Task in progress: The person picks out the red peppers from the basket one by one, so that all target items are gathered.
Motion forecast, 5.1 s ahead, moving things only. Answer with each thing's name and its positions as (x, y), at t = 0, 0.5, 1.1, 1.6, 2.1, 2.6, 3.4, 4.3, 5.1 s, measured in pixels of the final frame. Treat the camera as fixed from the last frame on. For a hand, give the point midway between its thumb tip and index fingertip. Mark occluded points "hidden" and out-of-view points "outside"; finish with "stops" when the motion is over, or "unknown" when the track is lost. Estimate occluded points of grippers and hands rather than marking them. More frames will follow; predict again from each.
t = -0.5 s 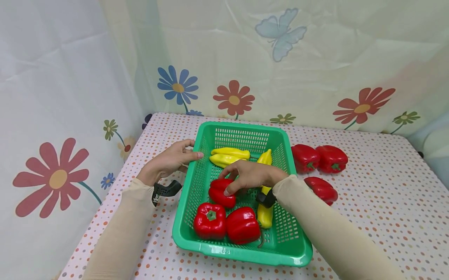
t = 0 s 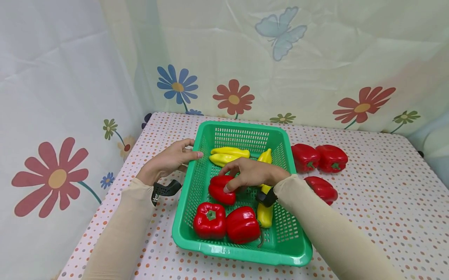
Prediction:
red bell pepper: (222, 190) (224, 182) (236, 175) (255, 168) (274, 166) (297, 166) (333, 170) (352, 175) (351, 180)
right hand: (232, 184) (234, 176) (248, 168) (267, 161) (286, 159) (314, 158) (352, 164) (371, 170) (369, 176)

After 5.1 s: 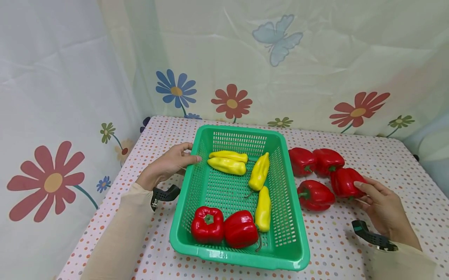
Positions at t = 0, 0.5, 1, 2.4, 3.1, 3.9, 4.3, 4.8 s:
right hand: (365, 179) (361, 181) (358, 182) (360, 181) (362, 178) (359, 158) (318, 155) (249, 180)

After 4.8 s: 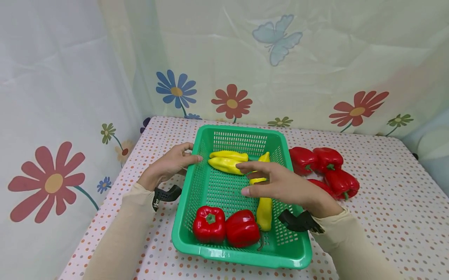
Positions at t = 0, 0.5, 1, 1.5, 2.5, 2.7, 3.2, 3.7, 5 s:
red bell pepper: (209, 225) (209, 225) (209, 226) (209, 226) (213, 209) (219, 204) (243, 193) (266, 188) (326, 192)
right hand: (250, 179) (218, 203) (209, 216) (208, 222) (216, 207) (222, 199) (252, 183) (278, 177) (349, 181)

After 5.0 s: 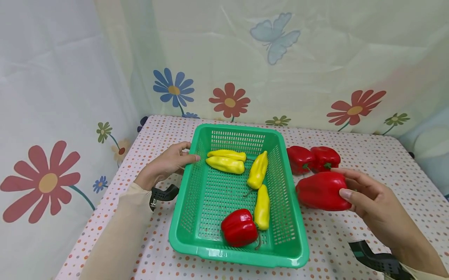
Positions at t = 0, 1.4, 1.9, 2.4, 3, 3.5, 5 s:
red bell pepper: (323, 191) (327, 218) (325, 221) (324, 223) (324, 223) (325, 225) (319, 226)
right hand: (346, 180) (349, 209) (346, 210) (346, 213) (348, 213) (348, 213) (348, 207)

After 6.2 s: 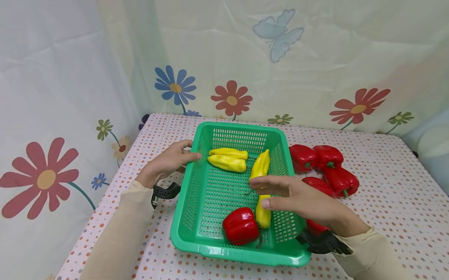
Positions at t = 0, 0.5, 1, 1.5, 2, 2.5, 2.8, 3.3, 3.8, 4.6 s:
red bell pepper: (241, 226) (241, 226) (238, 227) (237, 227) (248, 211) (271, 200) (283, 199) (311, 196) (344, 199) (363, 208)
right hand: (266, 193) (247, 208) (244, 220) (244, 223) (255, 205) (280, 193) (294, 191) (323, 187) (358, 191) (380, 200)

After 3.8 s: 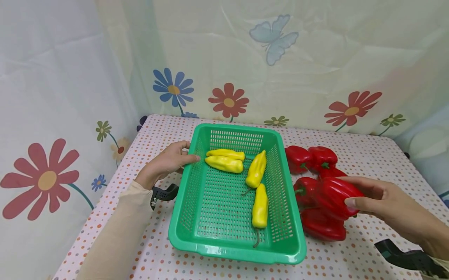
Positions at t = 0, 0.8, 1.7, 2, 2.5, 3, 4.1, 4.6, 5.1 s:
red bell pepper: (338, 198) (357, 208) (352, 213) (350, 213) stops
right hand: (351, 190) (373, 199) (366, 206) (364, 205) (361, 206) (361, 204) (362, 204) (365, 203) (367, 202)

